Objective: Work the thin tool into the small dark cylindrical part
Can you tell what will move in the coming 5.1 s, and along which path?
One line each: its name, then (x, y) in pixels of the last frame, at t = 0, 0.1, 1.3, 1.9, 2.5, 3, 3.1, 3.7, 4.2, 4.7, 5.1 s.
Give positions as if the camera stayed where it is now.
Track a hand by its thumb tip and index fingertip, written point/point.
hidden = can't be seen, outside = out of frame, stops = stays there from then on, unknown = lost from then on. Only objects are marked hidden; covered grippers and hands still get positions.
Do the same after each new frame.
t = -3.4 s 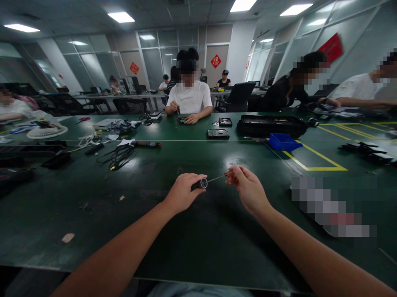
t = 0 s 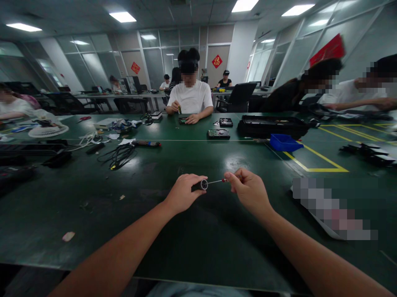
right hand: (224, 173)/(229, 183) (224, 174)/(228, 181) (227, 173)/(225, 174) (231, 169)/(227, 172) (229, 169)/(225, 173) (223, 177)/(222, 180) (224, 177)/(220, 178) (227, 175)/(220, 177) (229, 170)/(225, 174) (232, 168)/(228, 173) (229, 173)/(227, 177)

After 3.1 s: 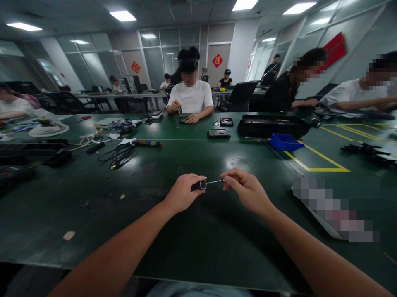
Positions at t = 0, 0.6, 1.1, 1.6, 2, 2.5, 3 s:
small dark cylinder with silver rim: (200, 185) (199, 184) (200, 183) (200, 184) (200, 185) (190, 176) (202, 195)
left hand: (203, 191)/(208, 179) (202, 189)/(207, 177) (203, 189)/(208, 177) (203, 189)/(208, 177) (203, 190)/(208, 179) (198, 177)/(195, 171) (211, 198)/(212, 191)
right hand: (224, 176)/(220, 178) (227, 175)/(220, 176) (229, 170)/(225, 174) (232, 168)/(228, 172) (229, 173)/(227, 177) stops

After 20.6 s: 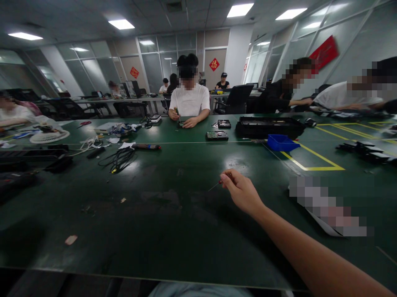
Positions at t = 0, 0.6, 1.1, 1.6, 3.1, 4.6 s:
small dark cylinder with silver rim: hidden (91, 164) (191, 179) (195, 186) stops
right hand: (222, 175)/(220, 179) (222, 175)/(220, 179) (219, 179)/(218, 181) (217, 182)/(215, 186) (226, 174)/(222, 175) (227, 171)/(224, 173)

